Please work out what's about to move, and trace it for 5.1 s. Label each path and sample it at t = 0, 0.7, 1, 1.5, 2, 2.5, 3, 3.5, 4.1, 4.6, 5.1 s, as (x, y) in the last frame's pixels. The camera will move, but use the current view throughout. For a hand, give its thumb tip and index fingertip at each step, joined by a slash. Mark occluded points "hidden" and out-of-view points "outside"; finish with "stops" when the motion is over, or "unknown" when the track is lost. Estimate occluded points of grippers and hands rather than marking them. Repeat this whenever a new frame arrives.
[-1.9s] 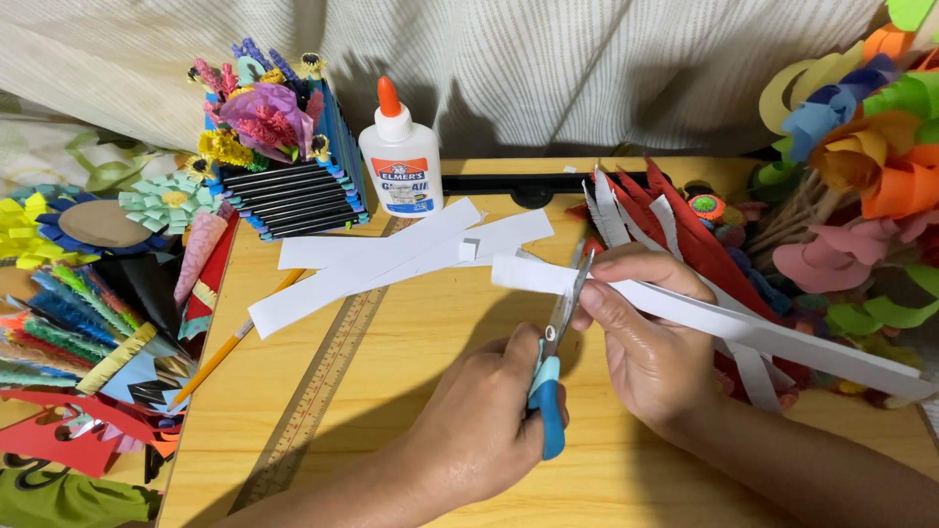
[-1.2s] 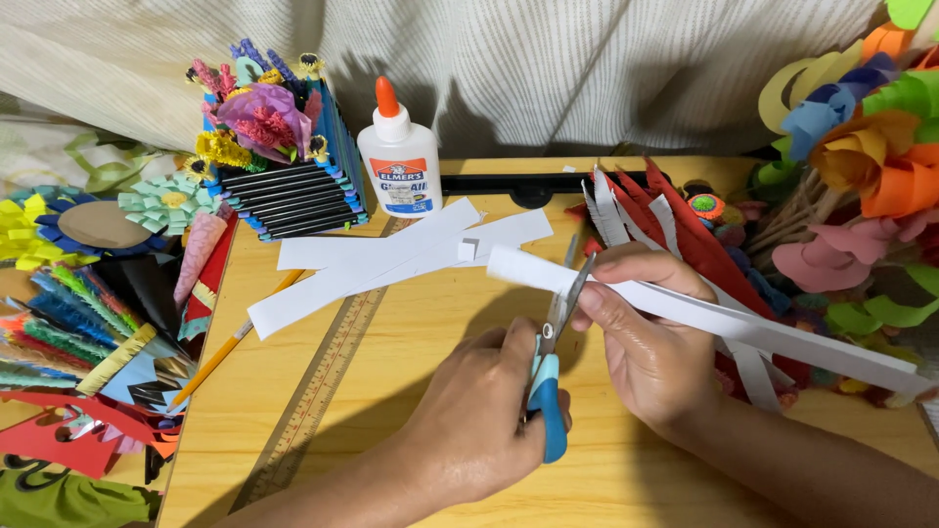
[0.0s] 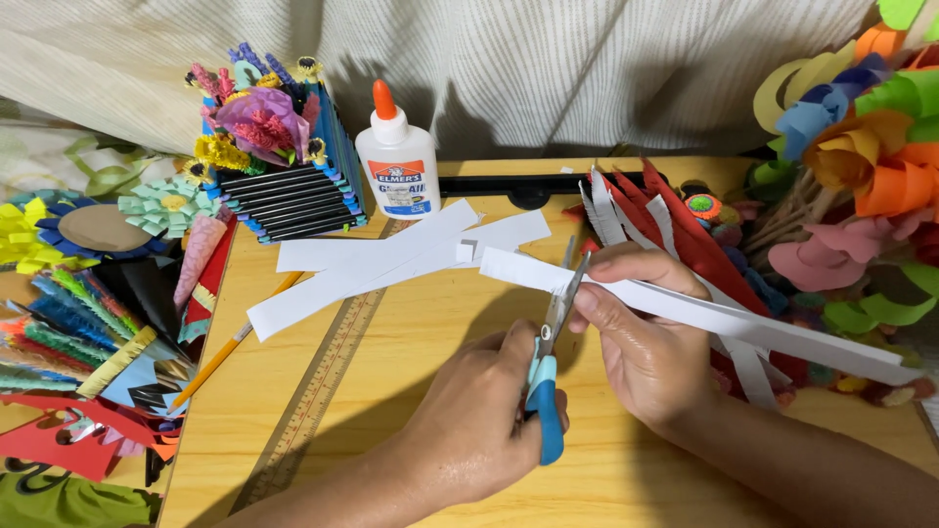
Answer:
left hand: (558, 399)/(537, 372) (550, 389)/(532, 361) (538, 398)/(537, 375) (541, 398)/(540, 373) (550, 393)/(541, 369) (552, 394)/(542, 370) (549, 396)/(539, 372) (535, 403)/(539, 374) (552, 395)/(534, 364) stops

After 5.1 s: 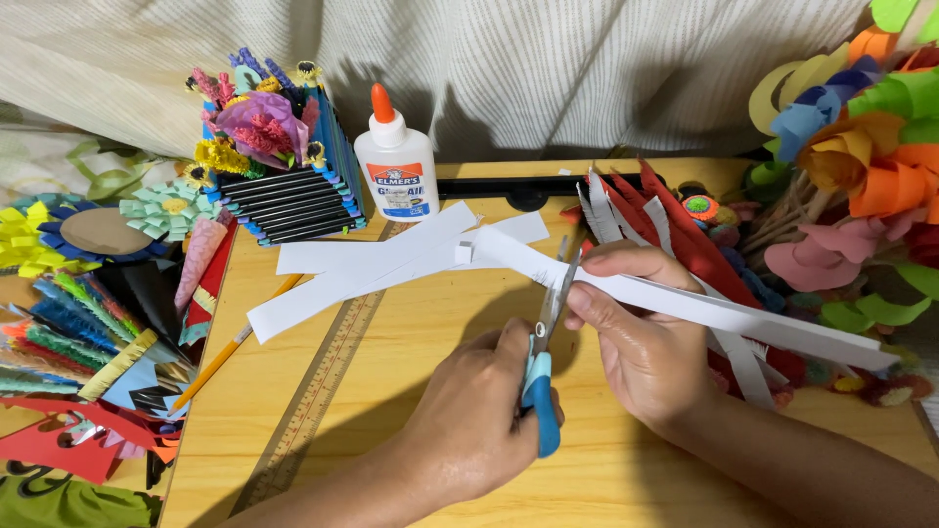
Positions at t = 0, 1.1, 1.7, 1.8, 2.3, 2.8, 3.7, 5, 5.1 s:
left hand: (549, 399)/(533, 363) (554, 407)/(543, 363) (539, 398)/(538, 371) (525, 400)/(534, 371) (553, 407)/(533, 368) (557, 407)/(539, 365) (555, 403)/(529, 372) (530, 403)/(538, 373) (530, 404)/(536, 373)

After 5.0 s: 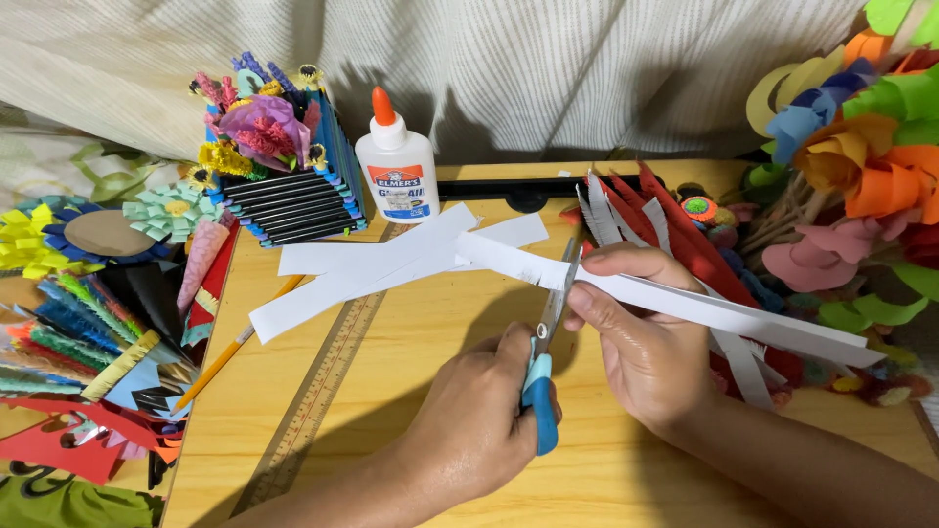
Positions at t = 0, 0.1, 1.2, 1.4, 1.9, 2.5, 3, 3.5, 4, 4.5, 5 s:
left hand: (530, 403)/(537, 372) (529, 403)/(535, 372) (554, 405)/(532, 370) (552, 405)/(543, 362) (551, 399)/(544, 364) (526, 400)/(534, 373) (524, 402)/(531, 376) (529, 402)/(530, 374) (537, 400)/(530, 373) (551, 400)/(532, 368) (555, 404)/(531, 374)

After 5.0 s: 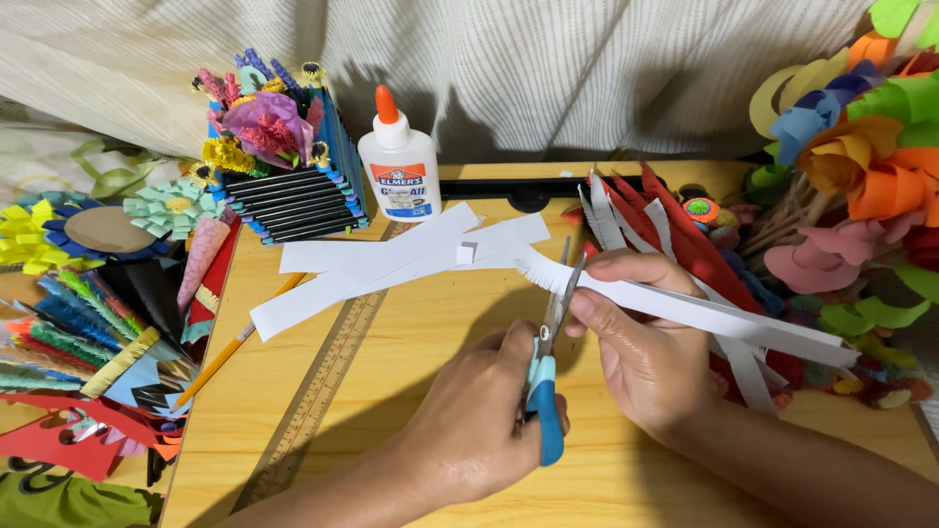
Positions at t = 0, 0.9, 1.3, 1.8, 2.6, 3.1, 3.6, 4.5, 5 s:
blue-handled scissors: (543, 340) (544, 339) (542, 338) (542, 337) (544, 340) (543, 339) (544, 340) (544, 340) (501, 370)
fringed white paper strip: (651, 301) (651, 301) (650, 298) (647, 296) (648, 298) (647, 298) (647, 297) (643, 295) (669, 253)
left hand: (557, 404)/(533, 374) (553, 399)/(535, 367) (534, 397)/(527, 368) (542, 394)/(528, 370) (530, 403)/(536, 380) (532, 399)/(531, 376) (528, 403)/(532, 378) (546, 403)/(541, 379) (437, 382)/(483, 338)
right hand: (580, 303)/(596, 277) (582, 302)/(599, 275) (581, 296)/(598, 273) (582, 296)/(597, 270) (582, 297)/(597, 273) (581, 297)/(597, 272) (585, 297)/(600, 272) (579, 297)/(597, 272) (629, 241)/(621, 226)

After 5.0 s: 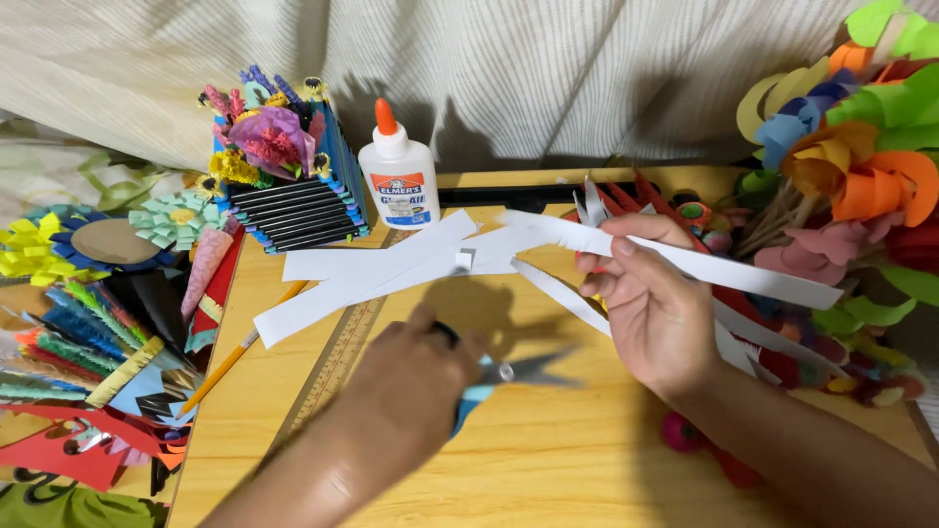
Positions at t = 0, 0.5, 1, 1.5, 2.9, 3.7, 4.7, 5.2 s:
blue-handled scissors: (499, 373) (504, 401) stops
fringed white paper strip: (660, 255) (639, 249) (612, 281) (603, 289) (599, 291) (604, 299) (612, 293) (616, 286)
fringed white paper strip: (726, 315) (683, 313) stops
left hand: (437, 386)/(482, 342) (462, 414)/(499, 371) (493, 317)/(498, 302) (504, 323)/(502, 329) (499, 317)/(491, 331) (501, 324)/(501, 336) (503, 324)/(502, 339) (522, 360)/(506, 316)
right hand: (621, 244)/(614, 230) (589, 262)/(583, 236) (540, 317)/(532, 302) (519, 348)/(513, 324) (523, 340)/(513, 325) (511, 347)/(510, 341) (515, 346)/(509, 324) (530, 319)/(511, 308)

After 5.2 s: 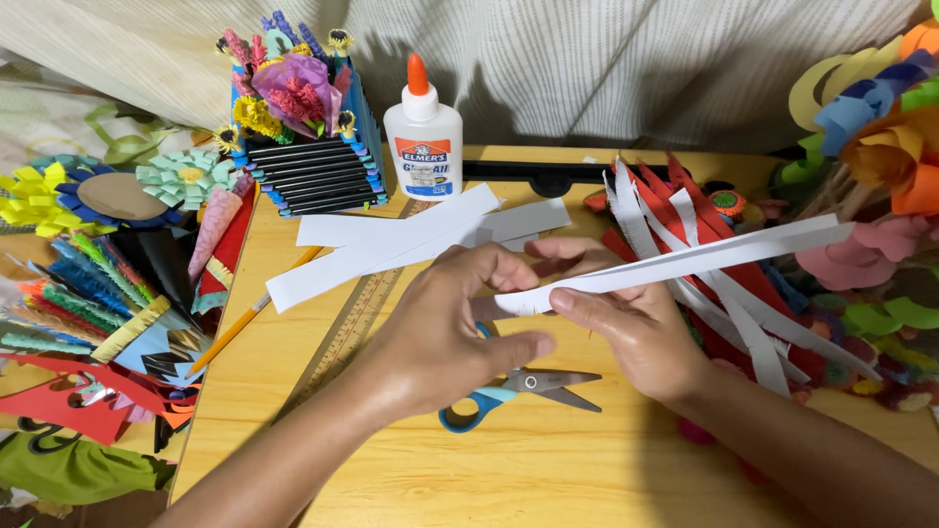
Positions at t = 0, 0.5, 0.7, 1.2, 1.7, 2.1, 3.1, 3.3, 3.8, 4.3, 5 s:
fringed white paper strip: (653, 270) (667, 278) (666, 280) (690, 292) (683, 284) (687, 290) (692, 296) (678, 289) (673, 278) (671, 273) (645, 266)
left hand: (551, 340)/(536, 294) (529, 303)/(527, 314) (527, 300)/(524, 315) (531, 310)/(525, 316) (526, 295)/(523, 309) (528, 296)/(520, 314) (535, 311)/(520, 317) (530, 307)/(521, 319) (527, 304)/(524, 318) (523, 283)/(509, 307) (500, 274)/(490, 295)
right hand: (558, 298)/(538, 287) (536, 328)/(560, 335) (549, 335)/(540, 316) (551, 310)/(534, 307) (558, 305)/(538, 301) (546, 331)/(536, 313) (545, 318)/(536, 313) (536, 332)/(536, 316) (540, 323)/(535, 310) (549, 306)/(532, 291) (570, 300)/(557, 256)

